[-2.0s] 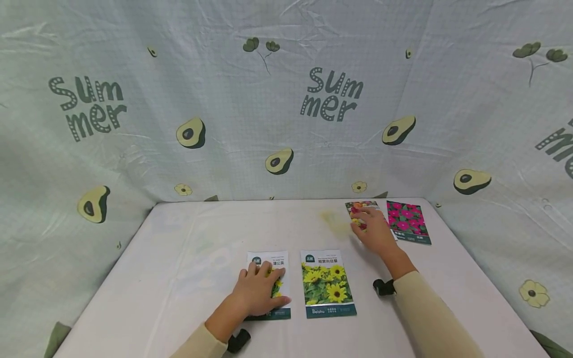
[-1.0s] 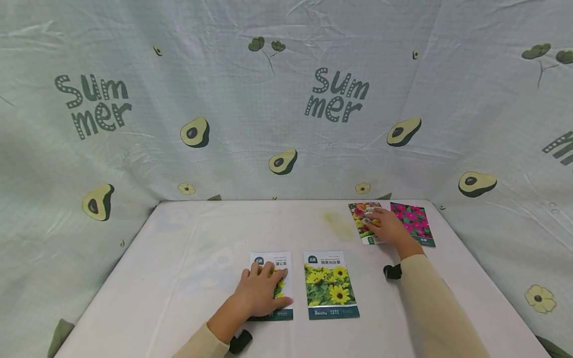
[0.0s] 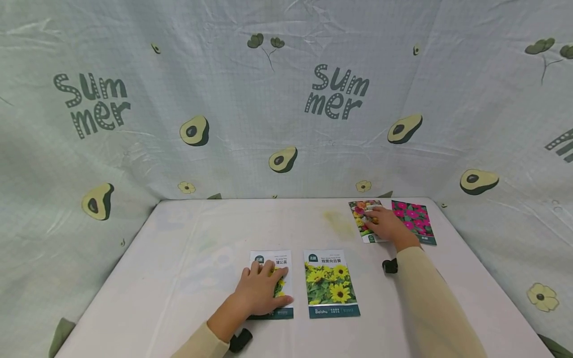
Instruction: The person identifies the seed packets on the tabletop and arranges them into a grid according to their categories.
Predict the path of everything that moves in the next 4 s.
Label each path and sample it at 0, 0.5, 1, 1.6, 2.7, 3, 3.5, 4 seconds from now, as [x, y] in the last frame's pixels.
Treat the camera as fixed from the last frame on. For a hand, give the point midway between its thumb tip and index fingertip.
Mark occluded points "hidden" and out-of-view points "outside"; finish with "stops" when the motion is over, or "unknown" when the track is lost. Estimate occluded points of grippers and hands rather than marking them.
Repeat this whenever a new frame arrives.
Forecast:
multicolored flower seed packet: [372, 221] [372, 222] [371, 222] [366, 222] [357, 223] [356, 223] [351, 223] [343, 223]
right hand: [361, 219] [358, 220] [356, 219] [352, 219] [342, 220] [341, 220] [336, 220] [329, 220]

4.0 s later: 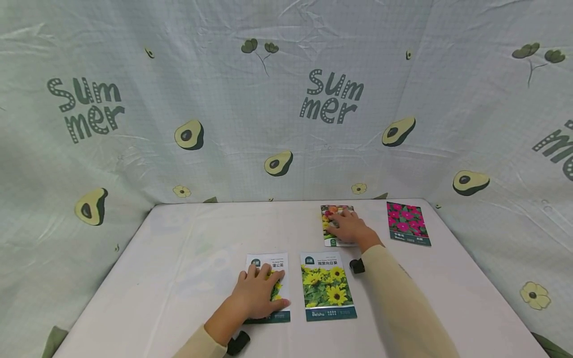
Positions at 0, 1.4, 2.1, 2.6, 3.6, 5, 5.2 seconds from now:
multicolored flower seed packet: [339, 225] [322, 224] [317, 224] [313, 224] [303, 224] [294, 224] [292, 224]
right hand: [325, 222] [308, 222] [303, 222] [299, 222] [290, 222] [279, 223] [277, 223]

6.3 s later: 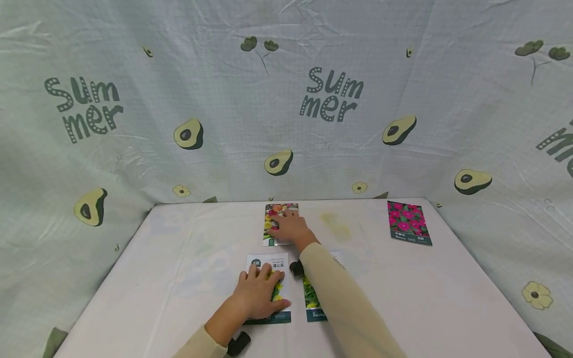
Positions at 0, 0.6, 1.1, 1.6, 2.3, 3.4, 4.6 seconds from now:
multicolored flower seed packet: [281, 225] [276, 224] [273, 226] stops
right hand: [266, 223] [262, 223] [258, 224] stops

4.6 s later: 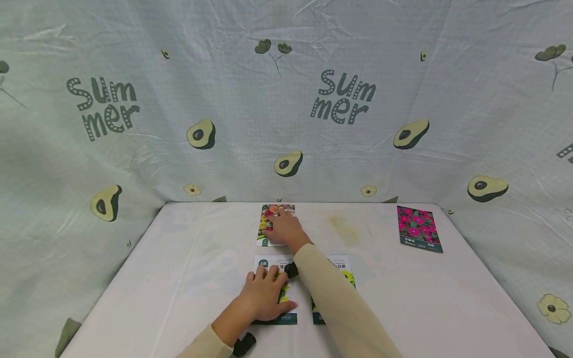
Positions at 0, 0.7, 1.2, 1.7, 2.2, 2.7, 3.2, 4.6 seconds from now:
right hand: [262, 224] [275, 215] [301, 211] [341, 212] [381, 217] [403, 224] stops

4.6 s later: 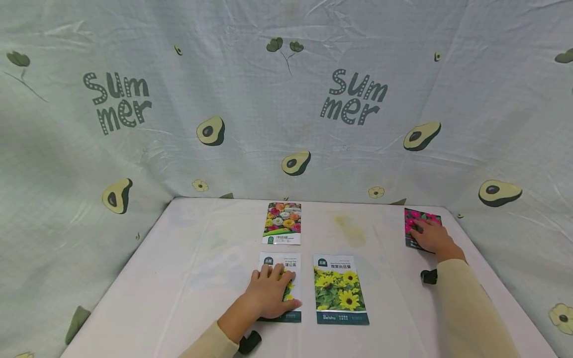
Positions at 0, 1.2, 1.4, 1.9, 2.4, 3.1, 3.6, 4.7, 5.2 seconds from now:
magenta flower seed packet: [426, 231] [419, 234] [416, 234] [411, 235] [406, 234] [399, 232] [392, 232] hidden [375, 229]
right hand: [412, 227] [404, 229] [400, 229] [395, 229] [391, 230] [383, 230] [376, 230] unknown

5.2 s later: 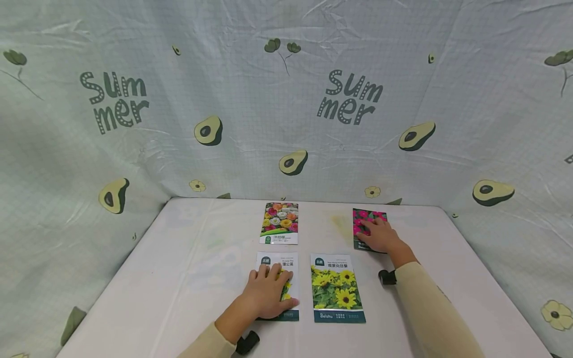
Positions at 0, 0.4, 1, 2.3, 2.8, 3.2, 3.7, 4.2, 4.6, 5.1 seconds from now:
magenta flower seed packet: [372, 230] [371, 230] [370, 229] [358, 228] [351, 226] [347, 226] [344, 225] [341, 225] [338, 225] hidden
right hand: [356, 228] [355, 228] [354, 227] [342, 227] [337, 225] [332, 225] [329, 224] [325, 224] [323, 224] unknown

